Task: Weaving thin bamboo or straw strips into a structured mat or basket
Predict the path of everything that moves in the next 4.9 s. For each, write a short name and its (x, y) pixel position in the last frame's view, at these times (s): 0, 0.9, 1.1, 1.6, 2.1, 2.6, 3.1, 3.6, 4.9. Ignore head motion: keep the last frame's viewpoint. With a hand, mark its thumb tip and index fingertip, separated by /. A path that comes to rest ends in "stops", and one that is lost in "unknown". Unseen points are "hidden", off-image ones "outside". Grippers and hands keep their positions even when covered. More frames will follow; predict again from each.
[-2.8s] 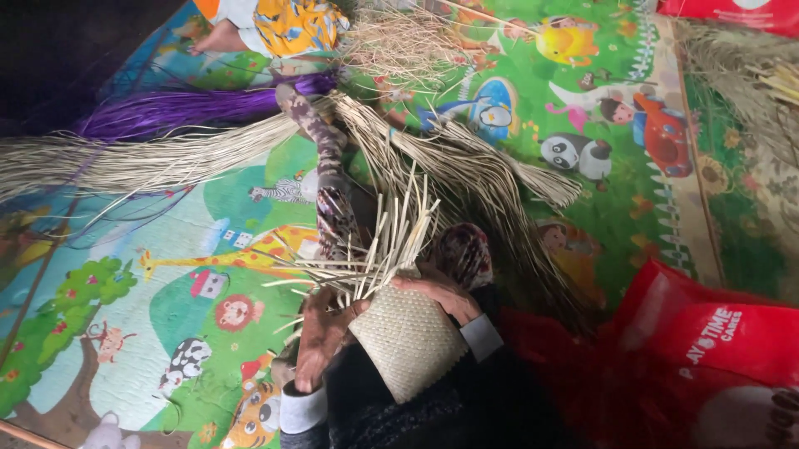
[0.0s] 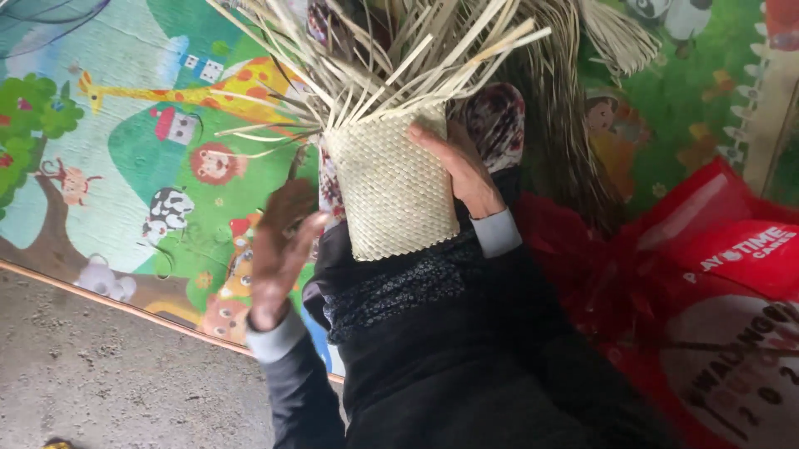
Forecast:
woven straw pouch: (393, 181) (376, 86) (387, 74) (403, 69) (395, 72) (335, 35) (331, 39) (369, 62) (358, 62)
left hand: (325, 223)/(323, 203) (325, 25)/(302, 23) (373, 59)/(329, 30) (399, 85)/(374, 45) (375, 67)/(364, 54) (308, 64)/(321, 39) (297, 61)/(320, 37) (336, 65)/(345, 49) (322, 67)/(319, 44)
right hand: (403, 134)/(408, 128) (422, 69)/(438, 55) (421, 54)/(436, 46) (444, 48)/(463, 48) (442, 60)/(452, 45) (415, 101)/(442, 17) (366, 132)/(419, 29) (379, 122)/(419, 34) (424, 90)/(431, 86)

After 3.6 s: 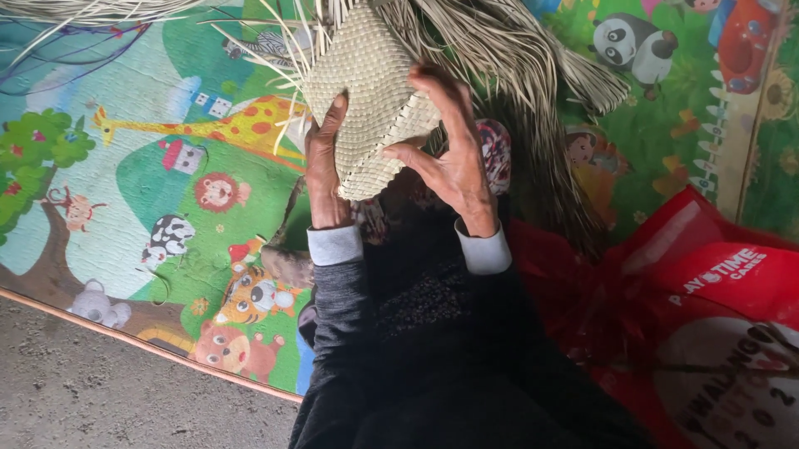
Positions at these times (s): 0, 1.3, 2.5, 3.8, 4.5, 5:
woven straw pouch: (368, 102) (359, 102) (362, 78) (385, 87) (357, 192) (368, 193)
left hand: (339, 105)/(347, 92) (327, 107)/(324, 89) (275, 119)/(290, 107) (289, 88)/(313, 92) (304, 253)/(302, 247) (313, 236)/(309, 231)
right hand: (377, 152)/(411, 78) (417, 124)/(423, 120) (441, 87)/(447, 86) (460, 66)/(469, 65) (404, 166)/(416, 166) (406, 174)/(426, 172)

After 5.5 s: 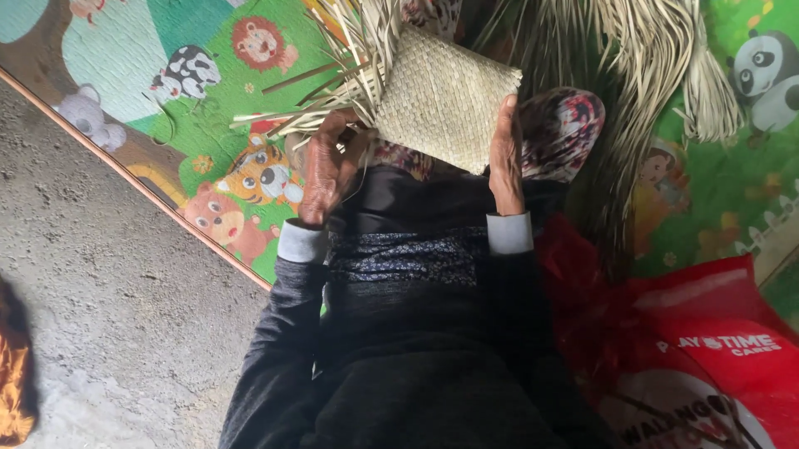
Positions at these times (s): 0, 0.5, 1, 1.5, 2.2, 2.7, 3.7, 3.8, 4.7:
woven straw pouch: (443, 100) (441, 101) (440, 93) (439, 99) (437, 102) (435, 87) (438, 83) (441, 81) (427, 93)
right hand: (506, 92)/(506, 98) (527, 104)/(544, 74) (351, 143)/(354, 117) (383, 176)/(374, 163) (403, 161)/(395, 142) (395, 146)/(381, 138) (385, 141)/(374, 124) (378, 153)/(372, 139) (382, 172)/(361, 161)

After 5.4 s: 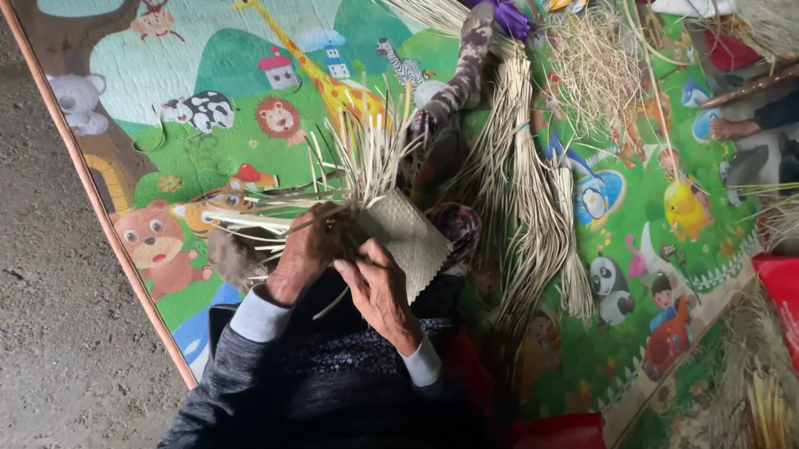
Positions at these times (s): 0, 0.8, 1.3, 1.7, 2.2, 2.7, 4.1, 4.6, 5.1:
woven straw pouch: (402, 239) (406, 240) (404, 225) (401, 225) (398, 218) (391, 220) stops
left hand: (347, 223)/(349, 218) (352, 229)/(354, 225) (351, 219)/(353, 219) (344, 217)/(347, 210) (335, 220)/(336, 212) (323, 224)/(334, 213) (336, 215)/(333, 213) (351, 228)/(341, 212) (340, 210)/(283, 172)
right hand: (337, 263)/(344, 272) (358, 234)/(362, 203) (345, 224)/(355, 196) (348, 226)/(352, 202) (350, 219)/(339, 215) (340, 219)/(334, 216) (333, 270)/(323, 258) stops

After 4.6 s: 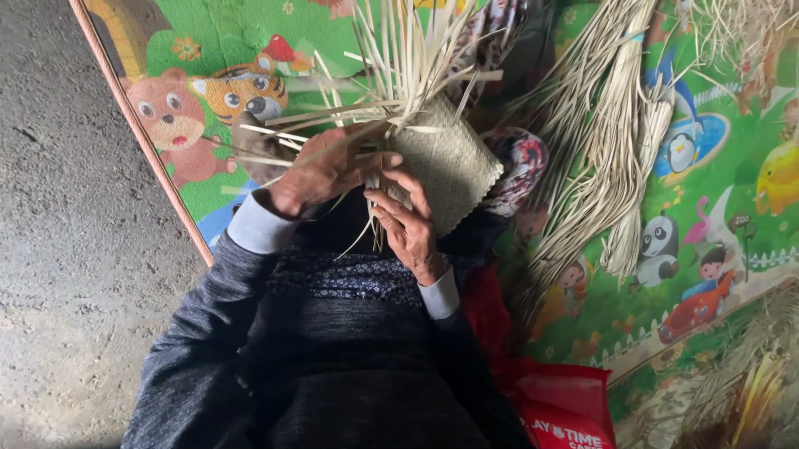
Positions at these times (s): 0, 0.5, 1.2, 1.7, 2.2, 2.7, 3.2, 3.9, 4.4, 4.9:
woven straw pouch: (439, 160) (444, 158) (452, 178) (457, 197) (465, 189) (460, 193) (450, 183) (441, 190) (454, 172) (446, 175)
left hand: (398, 160)/(389, 137) (389, 135)/(330, 72) (396, 162)/(393, 159) (401, 170)/(387, 160) (404, 173)/(393, 144) (405, 161)/(397, 176) (392, 163)/(401, 167) (392, 170)/(406, 158) (400, 162)/(402, 157) (403, 165)/(398, 169)
right hand: (371, 208)/(363, 192) (373, 202)/(365, 186) (406, 176)/(397, 151) (412, 179)/(403, 161) (395, 190)/(392, 186) (404, 182)/(398, 168) (406, 166)/(402, 162) (402, 162)/(405, 160) (399, 171)/(394, 164) (408, 152)/(409, 144)

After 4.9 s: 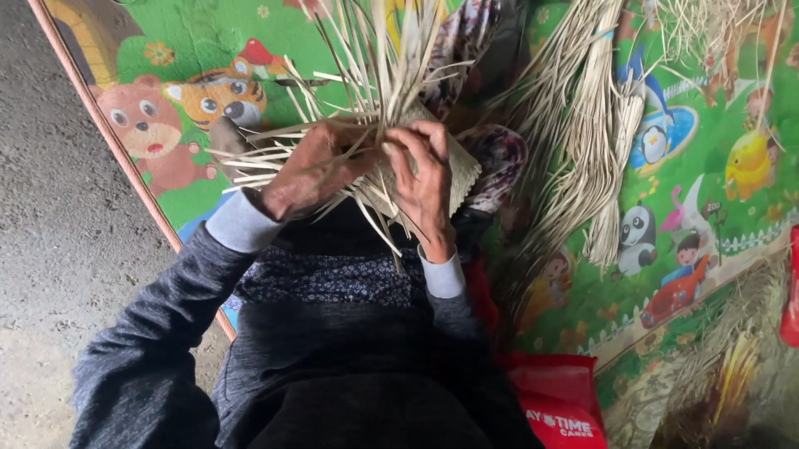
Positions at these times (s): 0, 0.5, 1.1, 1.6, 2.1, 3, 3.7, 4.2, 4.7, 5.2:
woven straw pouch: (427, 165) (427, 153) (434, 150) (432, 157) (421, 159) (423, 173) (422, 171) (418, 177) (419, 166) (423, 177)
left hand: (383, 156)/(378, 162) (363, 151)/(370, 159) (378, 153)/(377, 145) (379, 148)/(373, 144) (379, 145)/(367, 157) (360, 160)/(362, 165) (375, 154)/(361, 153) (368, 166)/(371, 165) (352, 154)/(356, 148) (365, 163)/(359, 159)
right hand: (387, 143)/(388, 135) (381, 159)/(380, 156) (381, 156)/(372, 135) (371, 164)/(372, 162) (421, 150)/(413, 135) (372, 160)/(364, 156) (381, 157)/(374, 147) (371, 156)/(368, 132) (373, 150)/(362, 147) (374, 145)/(366, 140)

